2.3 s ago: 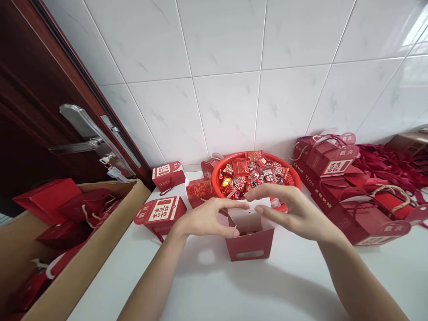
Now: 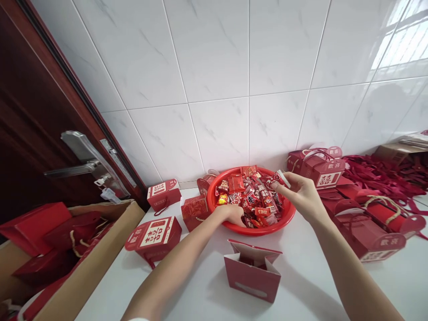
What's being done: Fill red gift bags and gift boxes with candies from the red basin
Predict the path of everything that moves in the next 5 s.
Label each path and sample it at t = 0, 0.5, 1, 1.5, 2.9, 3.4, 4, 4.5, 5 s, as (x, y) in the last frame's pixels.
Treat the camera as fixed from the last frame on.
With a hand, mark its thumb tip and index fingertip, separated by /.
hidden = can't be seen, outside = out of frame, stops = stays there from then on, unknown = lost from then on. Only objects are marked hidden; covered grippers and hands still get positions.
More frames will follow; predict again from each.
red snack packet with white edges: (282, 183) (281, 181) (277, 181) (273, 182) (271, 187) (273, 186) (303, 174) (311, 179) (300, 182)
red snack packet with white edges: hidden hidden hidden hidden hidden (215, 259) (215, 259) (215, 259) (221, 233)
left hand: (244, 231)/(239, 227) (254, 230)/(240, 225) (252, 204)/(241, 209) (244, 199)/(239, 191) unknown
right hand: (271, 184)/(271, 183) (273, 182)/(272, 178) (274, 177)/(267, 176) (270, 181)/(264, 174) (269, 184)/(266, 182) (271, 183)/(267, 181) (300, 169)/(295, 167) (307, 174)/(302, 171) (294, 177)/(289, 177)

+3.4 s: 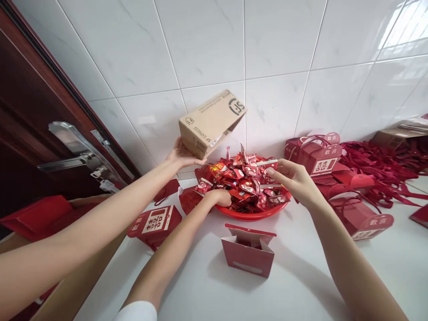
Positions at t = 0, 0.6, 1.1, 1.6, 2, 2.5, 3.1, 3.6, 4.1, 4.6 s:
red snack packet with white edges: (268, 173) (298, 160) (306, 164) (295, 168) (268, 179) (263, 181) (300, 163) (297, 189) (306, 175) (279, 174)
red snack packet with white edges: (203, 186) (203, 186) (203, 186) (213, 191) (222, 196) (243, 192) hidden hidden hidden hidden
right hand: (266, 170)/(263, 168) (295, 155)/(290, 154) (302, 160)/(297, 157) (289, 163)/(285, 163) (264, 173)/(261, 175) (251, 188)/(251, 177) (289, 162)/(290, 157) (295, 198)/(294, 192) (299, 183)/(305, 180) (269, 173)/(271, 169)

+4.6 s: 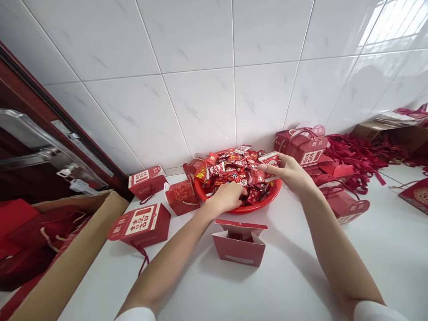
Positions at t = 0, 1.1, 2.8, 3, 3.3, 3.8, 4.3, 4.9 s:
left hand: (238, 201)/(245, 203) (229, 181)/(233, 180) unknown

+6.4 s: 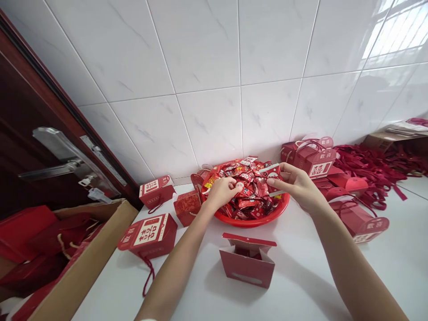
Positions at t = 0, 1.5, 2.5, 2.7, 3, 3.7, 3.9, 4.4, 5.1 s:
open red gift box: (247, 264) (247, 264) (247, 264) (247, 264) (247, 264) (247, 264) (247, 264) (248, 252) (256, 262)
red snack packet with white edges: (272, 179) (281, 174) (283, 171) (283, 172) (280, 174) (275, 184) (275, 185) (257, 211) (278, 226)
small red wrapped candy: hidden hidden (248, 179) (244, 180) (238, 188) (243, 244) hidden hidden hidden
left hand: (241, 186)/(239, 187) (240, 184)/(247, 183) (247, 184)/(249, 177) (243, 187)/(247, 173) (244, 194)/(244, 181) (237, 238)/(248, 246) (234, 243)/(244, 257) (242, 241)/(251, 224) (252, 284)/(262, 251)
right hand: (267, 180)/(269, 174) (275, 173)/(273, 167) (281, 173)/(276, 168) (280, 175)/(274, 169) (277, 176)/(271, 171) (273, 185)/(268, 179) (274, 188)/(269, 182) (257, 216)/(255, 210) (277, 237)/(268, 222)

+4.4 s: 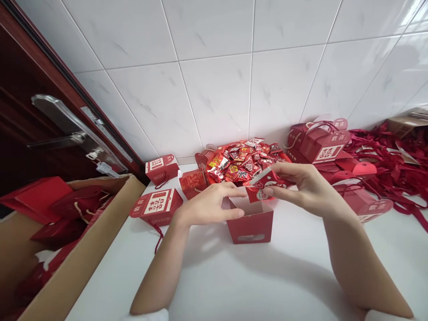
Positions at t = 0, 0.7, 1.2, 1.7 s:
open red gift box: (249, 222) (257, 230) (255, 223) (251, 216)
red snack packet with white edges: (262, 185) (284, 197) (268, 170) hidden
left hand: (244, 213)/(254, 199) (253, 247)/(263, 222) (250, 226)/(259, 205) (240, 195)/(250, 181)
right hand: (263, 188)/(260, 184) (282, 207)/(273, 194) (264, 180)/(264, 175) (262, 182)/(252, 158)

